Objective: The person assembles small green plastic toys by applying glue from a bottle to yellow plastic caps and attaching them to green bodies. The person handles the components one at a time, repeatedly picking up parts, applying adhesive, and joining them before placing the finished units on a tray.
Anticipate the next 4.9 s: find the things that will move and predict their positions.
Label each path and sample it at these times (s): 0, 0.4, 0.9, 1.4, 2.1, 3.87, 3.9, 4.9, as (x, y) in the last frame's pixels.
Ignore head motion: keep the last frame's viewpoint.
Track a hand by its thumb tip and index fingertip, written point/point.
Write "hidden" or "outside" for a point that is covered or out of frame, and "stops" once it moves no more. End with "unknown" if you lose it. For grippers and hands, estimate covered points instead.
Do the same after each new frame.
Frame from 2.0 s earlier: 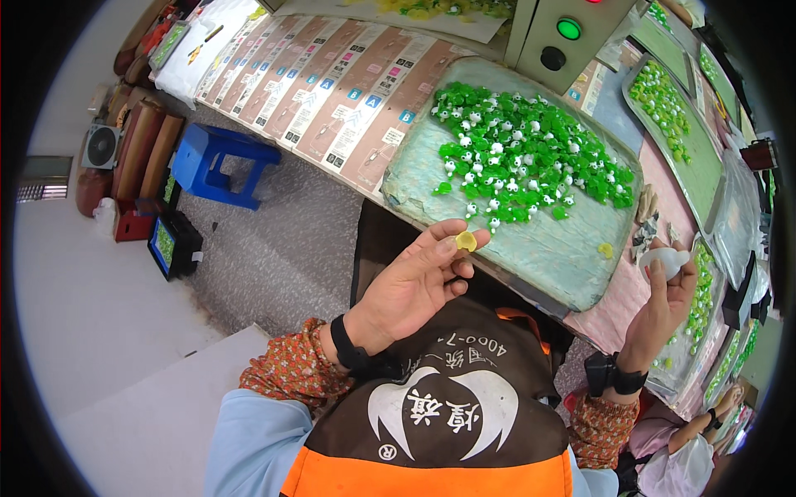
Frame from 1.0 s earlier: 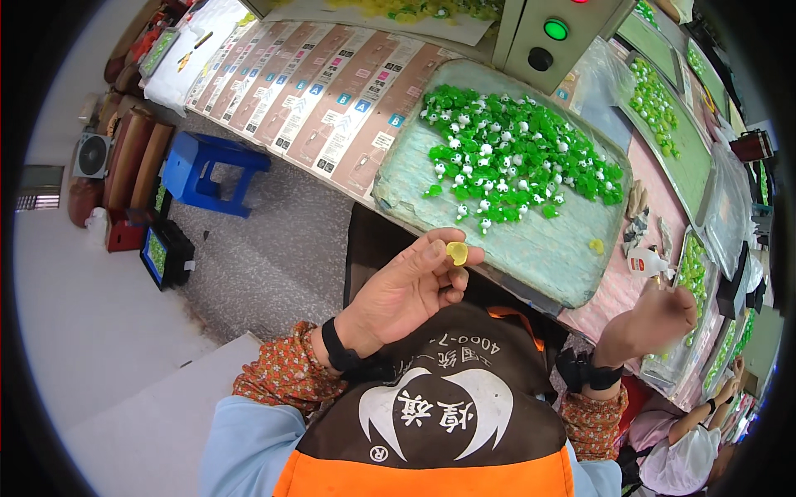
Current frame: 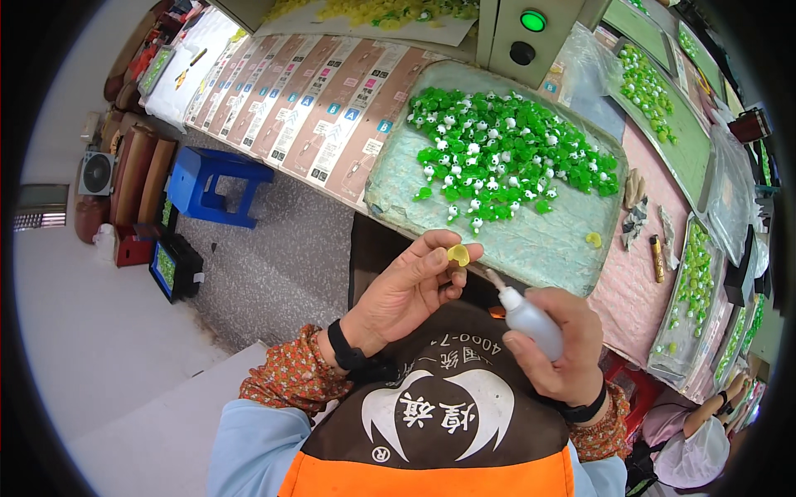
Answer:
white plastic glue bottle: (532, 324) (509, 324) (509, 322) (507, 323) (632, 255) (640, 255) stops
green toy body with white head: hidden hidden hidden hidden hidden (516, 208) (516, 206) (530, 232)
left hand: (437, 253)/(455, 238) (440, 259)/(457, 244) (441, 259)/(458, 245) (443, 259)/(460, 245) (437, 254)/(457, 242) (445, 239)/(464, 226) stops
right hand: (505, 338)/(533, 294) (486, 334)/(505, 294) (486, 330)/(507, 292) (485, 331)/(506, 293) (624, 260)/(645, 237) (530, 220)/(529, 207) (530, 219)/(528, 205) (539, 243)/(538, 223)

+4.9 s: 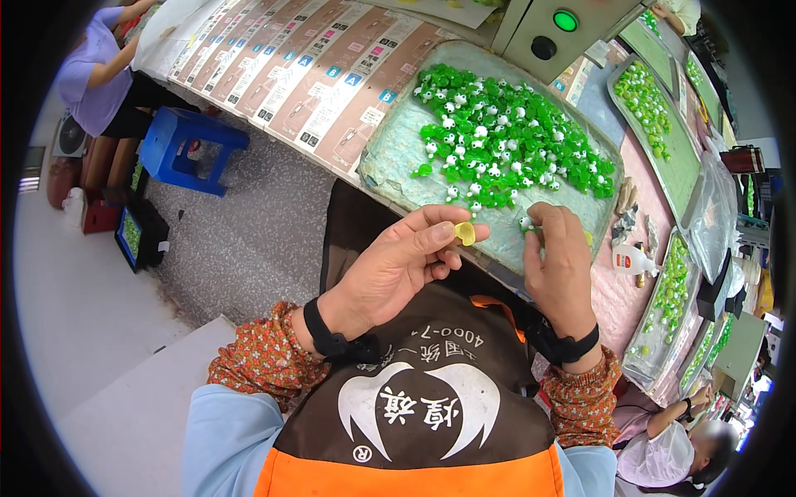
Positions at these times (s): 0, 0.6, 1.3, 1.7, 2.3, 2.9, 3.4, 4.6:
yellow plastic cap: (465, 232) (462, 232) (460, 225) (460, 230) (465, 239) (467, 249) (465, 245) (467, 240)
green toy body with white head: (527, 224) (523, 221) (466, 230) (467, 235) (474, 243) (474, 251) (473, 249) (488, 252)
left hand: (443, 224)/(463, 214) (439, 230)/(457, 216) (443, 234)/(448, 209) (449, 241)/(449, 212) (458, 253)/(455, 227) (457, 265)/(456, 238) (459, 263)/(463, 232) (455, 252)/(461, 228)
right hand: (534, 235)/(536, 216) (536, 236)/(538, 224) (469, 251)/(479, 238) (468, 253)/(477, 240) (473, 261)/(485, 251) (473, 267)/(483, 256) (474, 266)/(484, 258) (485, 272)/(503, 261)

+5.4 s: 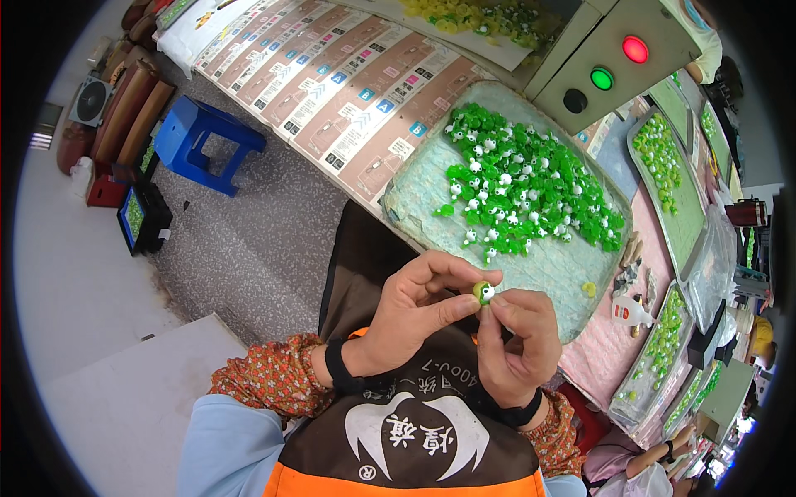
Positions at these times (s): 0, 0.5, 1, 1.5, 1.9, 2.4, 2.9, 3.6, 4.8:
yellow plastic cap: (480, 290) (483, 301) (482, 299) (477, 291) (474, 285) (471, 287) (467, 310) (462, 327) (462, 343)
green toy body with white head: (486, 294) (489, 302) (488, 299) (483, 290) (479, 286) (478, 289) (472, 307) (467, 325) (467, 339)
left hand: (470, 304)/(471, 275) (473, 315)/(481, 287) (471, 310)/(483, 288) (461, 294)/(477, 277) (464, 291)/(477, 271) (460, 286)/(467, 277) (461, 303)/(460, 295) (456, 317)/(451, 307) (455, 331)/(449, 321)
right hand: (483, 309)/(499, 306) (485, 317)/(501, 314) (489, 312)/(501, 308) (489, 303)/(492, 300) (488, 297)/(492, 287) (482, 310)/(491, 288) (481, 323)/(489, 317) (474, 339)/(481, 330) (474, 352)/(482, 347)

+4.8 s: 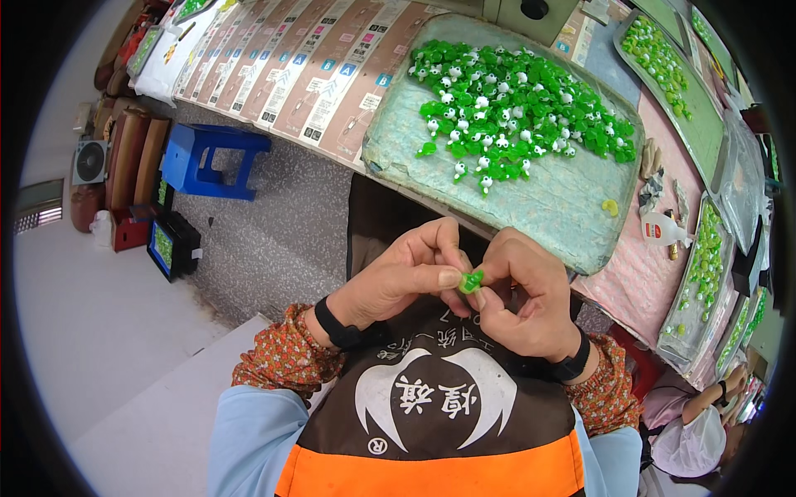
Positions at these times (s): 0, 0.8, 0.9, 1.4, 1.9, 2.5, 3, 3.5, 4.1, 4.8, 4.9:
yellow plastic cap: (468, 286) (469, 287) (469, 288) (469, 288) (469, 289) (469, 286) (468, 283) (464, 265) (458, 254) stops
green toy body with white head: (473, 281) (474, 283) (474, 284) (474, 285) (474, 285) (474, 282) (473, 279) (469, 263) (463, 253) stops
left hand: (455, 273)/(451, 264) (458, 277)/(456, 264) (458, 277)/(456, 264) (458, 278)/(457, 264) (457, 277)/(457, 266) (459, 273)/(458, 262) (459, 272)/(461, 257) (454, 263)/(455, 245) (454, 257)/(456, 237) stops
right hand: (484, 294)/(490, 287) (487, 295)/(488, 289) (487, 296)/(489, 290) (485, 297)/(489, 290) (482, 298)/(489, 290) (484, 295)/(486, 289) (485, 291)/(484, 284) (481, 273)/(484, 255) (480, 269)/(483, 252) (478, 268)/(482, 256) (482, 262)/(487, 252)

